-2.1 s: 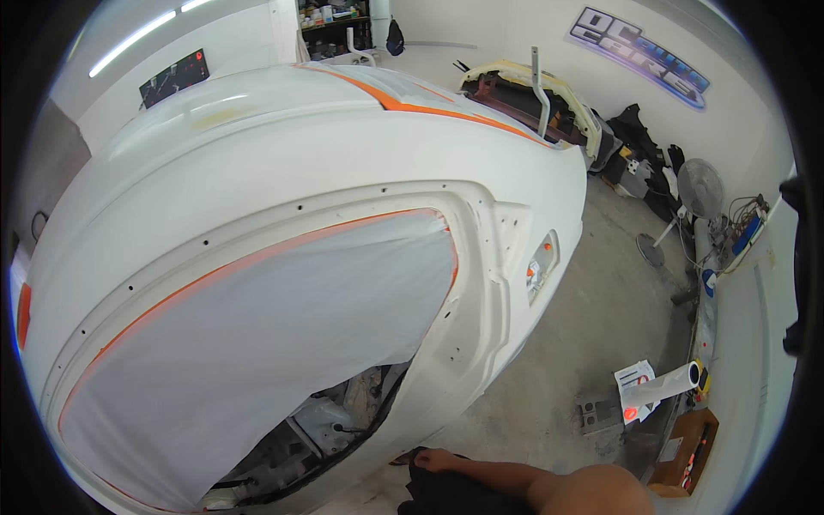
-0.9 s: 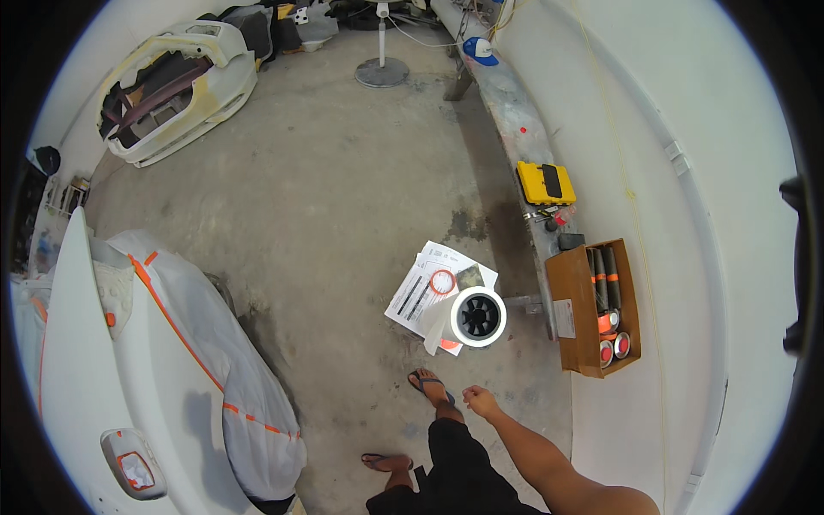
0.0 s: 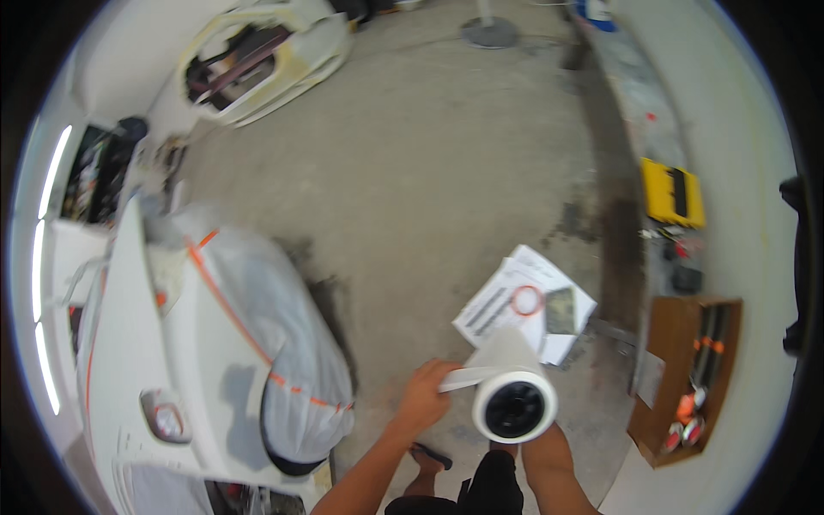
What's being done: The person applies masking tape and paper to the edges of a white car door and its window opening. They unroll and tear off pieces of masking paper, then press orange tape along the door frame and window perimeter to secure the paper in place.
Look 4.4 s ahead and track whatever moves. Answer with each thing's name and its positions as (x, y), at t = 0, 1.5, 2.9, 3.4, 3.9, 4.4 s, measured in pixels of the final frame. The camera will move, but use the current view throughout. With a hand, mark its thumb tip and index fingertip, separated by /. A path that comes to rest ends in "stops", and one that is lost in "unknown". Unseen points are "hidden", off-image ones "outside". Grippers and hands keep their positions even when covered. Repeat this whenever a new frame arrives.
roll of white masking paper: (511, 386) (561, 327) (541, 330) (533, 349) (529, 337) (530, 324)
orange paper cutter: hidden (554, 440) hidden (520, 327) hidden hidden
left hand: (444, 390)/(461, 369) (526, 345)/(528, 327) (423, 455)/(425, 443) (389, 452)/(392, 436) (389, 460)/(391, 440) (395, 454)/(396, 436)
right hand: (513, 363)/(524, 367) (575, 365)/(565, 366) (576, 270)/(577, 258) (552, 311)/(539, 313) (572, 302)/(566, 276) (572, 273)/(582, 252)

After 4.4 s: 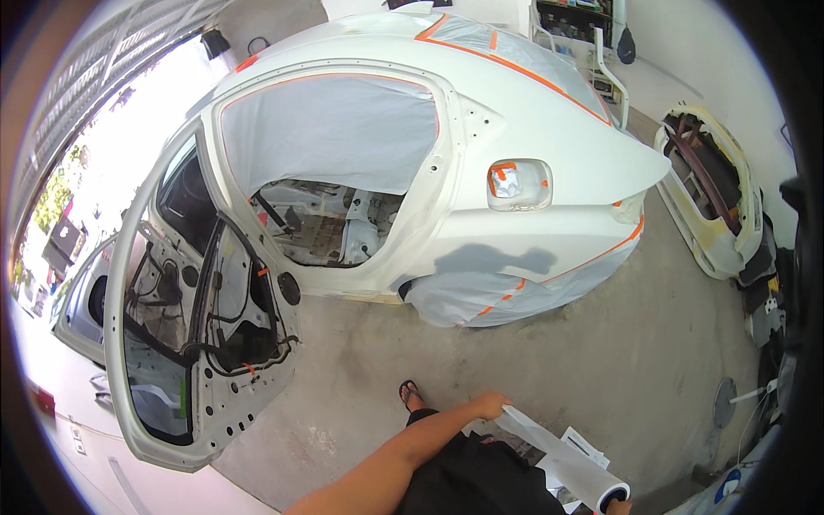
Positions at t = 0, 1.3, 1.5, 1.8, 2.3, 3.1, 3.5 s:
roll of white masking paper: (586, 480) (338, 238) (331, 236) (358, 282) (509, 424) (591, 493) (584, 493)
orange paper cutter: hidden hidden hidden (378, 256) (472, 350) (607, 477) (610, 481)
left hand: (496, 411)/(509, 409) (252, 210)/(254, 207) (250, 214)/(252, 211) (280, 254)/(276, 252) (361, 346)/(373, 339) (414, 414)/(434, 416) (412, 437)/(437, 434)
right hand: (613, 496)/(619, 499) (375, 215)/(369, 207) (360, 220)/(358, 213) (379, 276)/(375, 261) (527, 435)/(538, 419) (601, 498)/(601, 482) (603, 505)/(605, 488)

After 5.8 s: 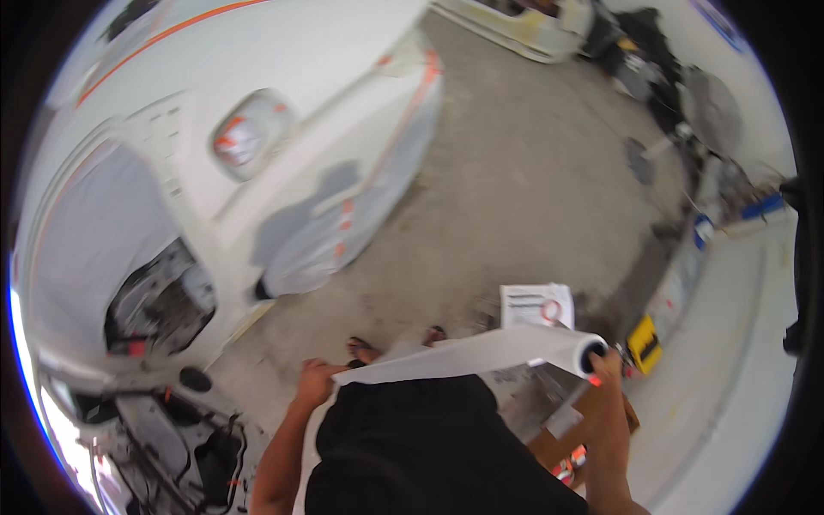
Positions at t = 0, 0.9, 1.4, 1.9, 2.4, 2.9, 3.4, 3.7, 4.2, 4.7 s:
orange paper cutter: (596, 380) (538, 386) (516, 328) (482, 339) (536, 340) (555, 340) (548, 330) (521, 331) (496, 331) (535, 419)
large sheet of white masking paper: hidden hidden hidden hidden hidden hidden hidden hidden (537, 324) (503, 384)
left hand: (332, 371)/(340, 362) (310, 310)/(309, 308) (298, 314)/(305, 305) (529, 320)/(529, 312) (538, 311)/(541, 306) (539, 315)/(550, 311) (537, 318)/(544, 316) (530, 325)/(536, 326) (525, 347)/(534, 346) (527, 364)/(546, 330)
right hand: (590, 352)/(595, 345) (548, 386)/(557, 377) (507, 324)/(527, 326) (486, 333)/(496, 330) (547, 347)/(548, 346) (556, 339)/(556, 349) (543, 329)/(556, 332) (513, 333)/(528, 332) (485, 325)/(491, 326) (531, 414)/(534, 420)

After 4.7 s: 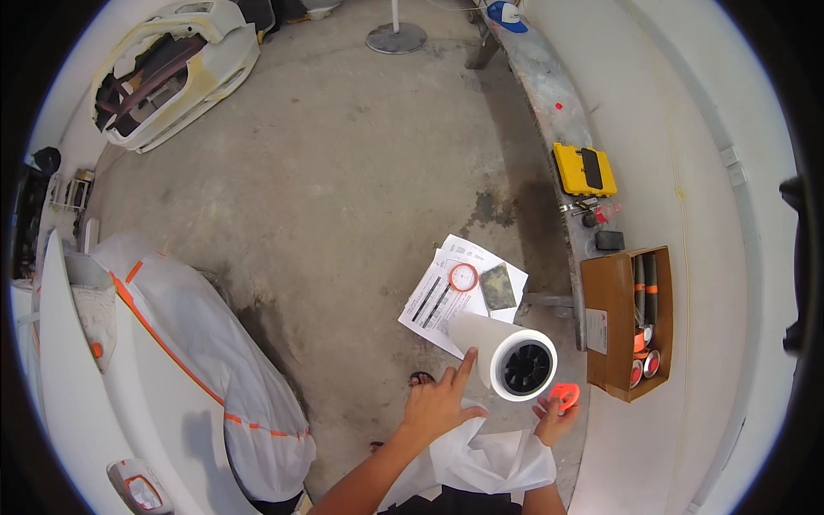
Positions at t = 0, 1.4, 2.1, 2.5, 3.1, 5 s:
orange paper cutter: (564, 395) (535, 299) (502, 318) (494, 355) (571, 309) (488, 378)
large sheet of white masking paper: (476, 461) (433, 421) (390, 446) (385, 463) (385, 452) (367, 435)
left hand: (483, 408)/(464, 354) (355, 448)/(354, 445) (323, 512)/(314, 504) outside outside/(311, 512) (290, 488)/(288, 481)
right hand: (555, 398)/(564, 395) (533, 333)/(543, 310) (527, 325)/(512, 315) (512, 347)/(500, 346) (560, 327)/(572, 315) (484, 383)/(496, 379)

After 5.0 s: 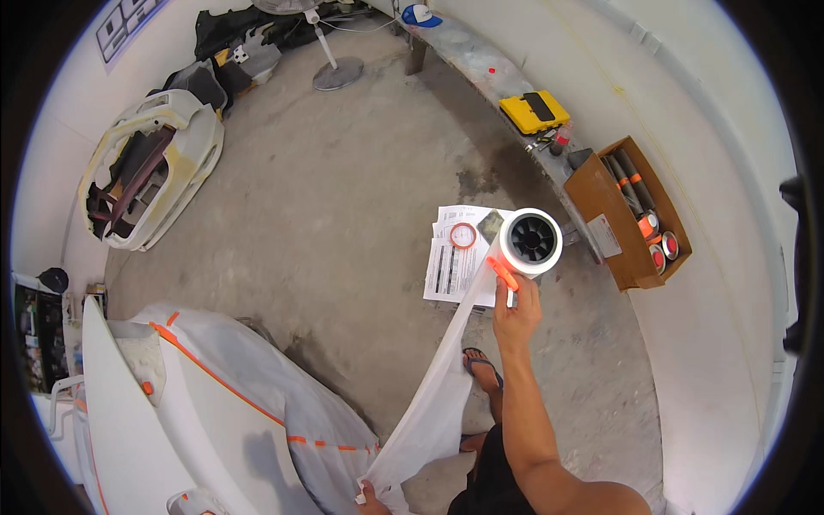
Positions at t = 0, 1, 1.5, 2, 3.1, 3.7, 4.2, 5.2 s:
orange paper cutter: (503, 274) (486, 286) (473, 311) (536, 221) hidden hidden hidden hidden
large sheet of white masking paper: (427, 406) (442, 394) (470, 426) (456, 481) outside outside outside outside
left hand: (365, 481)/(364, 479) (367, 504)/(364, 498) outside (452, 489)/(443, 479) outside outside outside outside
right hand: (502, 281)/(510, 272) (481, 296)/(487, 283) (475, 319)/(478, 316) (539, 247)/(540, 223) outside unknown

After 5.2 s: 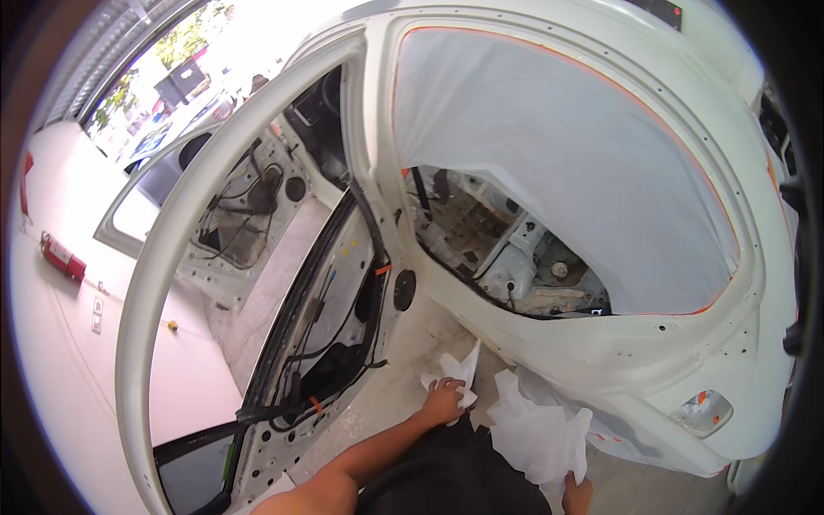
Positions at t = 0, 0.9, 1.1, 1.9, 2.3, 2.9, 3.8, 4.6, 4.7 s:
orange masking tape roll: hidden (581, 472) (584, 457) (652, 499) (596, 438) (571, 379) (549, 341) (534, 329) (530, 323)
large sheet of white masking paper: (538, 435) (543, 429) (535, 424) (541, 366) (531, 362) (459, 364) (516, 392) hidden hidden
small scrap of white masking paper: (456, 373) (384, 361) (378, 361) (376, 345) stops
left hand: (463, 410)/(457, 402) (362, 365)/(351, 365) (358, 360)/(353, 367) (566, 427)/(578, 421) (523, 394)/(532, 387) (491, 418)/(491, 413) (518, 368)/(518, 360) (518, 331)/(518, 332) (515, 326)/(514, 325)
right hand: (567, 472)/(576, 467) (565, 479)/(576, 467) (568, 469)/(574, 463) (620, 485)/(646, 479) (555, 445)/(566, 444) (561, 394)/(594, 370) (571, 334)/(563, 328) (531, 360)/(533, 342) (528, 355)/(525, 337)

